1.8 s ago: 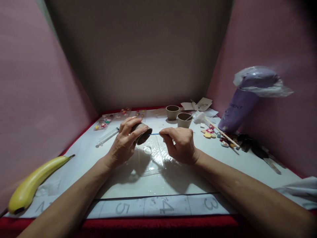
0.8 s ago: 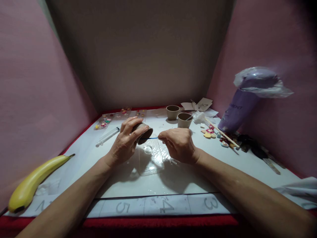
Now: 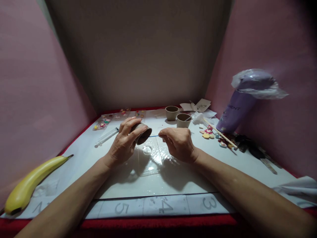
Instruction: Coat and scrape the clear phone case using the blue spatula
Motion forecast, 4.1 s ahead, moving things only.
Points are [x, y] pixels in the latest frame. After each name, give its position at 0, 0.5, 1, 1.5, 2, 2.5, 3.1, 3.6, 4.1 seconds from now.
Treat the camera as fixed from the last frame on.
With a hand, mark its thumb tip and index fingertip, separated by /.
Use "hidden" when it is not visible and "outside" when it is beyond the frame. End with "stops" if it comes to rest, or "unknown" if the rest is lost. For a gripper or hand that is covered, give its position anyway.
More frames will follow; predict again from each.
brown paper cup: [142, 134] [143, 135] [148, 138] stops
left hand: [136, 135]/[149, 128] [141, 137]/[147, 125] [147, 140]/[151, 127] [149, 144]/[151, 128] [150, 146]/[151, 128] [150, 147]/[153, 130] [151, 148]/[153, 129] [150, 148]/[151, 128] [148, 143]/[152, 130]
right hand: [163, 134]/[161, 138] [162, 133]/[158, 133] [161, 135]/[158, 138] [160, 136]/[156, 137] stops

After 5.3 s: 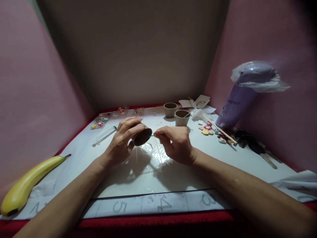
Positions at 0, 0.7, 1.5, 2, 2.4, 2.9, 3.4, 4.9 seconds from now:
left hand: [137, 137]/[146, 128] [138, 137]/[148, 128] [135, 134]/[145, 128] [132, 133]/[145, 129] [131, 133]/[145, 128] [133, 133]/[144, 126] stops
right hand: [158, 133]/[156, 137] [157, 134]/[154, 137] [157, 135]/[155, 139] [158, 134]/[156, 138] [157, 136]/[156, 141] [158, 132]/[154, 134] [164, 130]/[157, 132] [166, 131]/[157, 134]

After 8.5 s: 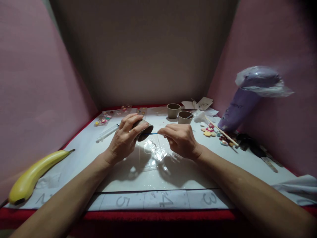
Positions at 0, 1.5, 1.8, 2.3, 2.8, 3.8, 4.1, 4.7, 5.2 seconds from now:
brown paper cup: [144, 130] [140, 128] [139, 127] [142, 129] [138, 125] [132, 121] [127, 119] [88, 106] [84, 119]
blue spatula: [154, 134] [154, 131] [152, 135] [151, 136] [151, 137] [153, 138] stops
left hand: [136, 131]/[149, 125] [134, 130]/[144, 120] [133, 129]/[143, 119] [134, 130]/[147, 123] [139, 131]/[132, 109] [140, 131]/[129, 114] [135, 126]/[124, 113] [96, 109]/[89, 102] unknown

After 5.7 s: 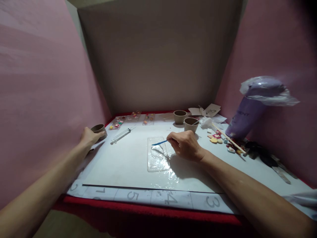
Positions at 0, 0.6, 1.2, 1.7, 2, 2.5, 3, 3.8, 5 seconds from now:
plain clear phone case: hidden [163, 116] [168, 113] [165, 105] [143, 99] [102, 117] [93, 132] stops
left hand: [108, 132]/[96, 126] [148, 120]/[149, 122] [164, 118]/[165, 117] [158, 105]/[158, 107] [136, 97]/[134, 99] [92, 124]/[91, 129] [86, 136]/[85, 143] [83, 141]/[91, 139] [133, 134]/[135, 128]

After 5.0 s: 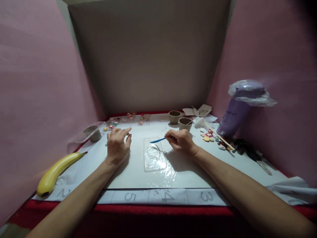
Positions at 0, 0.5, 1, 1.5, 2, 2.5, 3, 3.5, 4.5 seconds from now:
blue spatula: [158, 141] [158, 141] [159, 140] [159, 139] [159, 138] [161, 132] [159, 136] [158, 141] [158, 140]
left hand: [129, 135]/[131, 129] [127, 134]/[131, 129] [126, 132]/[129, 126] [126, 132]/[128, 127] [125, 132]/[126, 127] [123, 131]/[124, 126] [121, 131]/[123, 126] [124, 131]/[125, 126] [127, 134]/[130, 131]
right hand: [169, 138]/[167, 140] [169, 137]/[167, 140] [170, 136]/[168, 139] [170, 137]/[168, 139] [170, 136]/[168, 139] [172, 131]/[171, 132] [170, 133]/[170, 135] [168, 136]/[168, 139] [167, 135]/[167, 138]

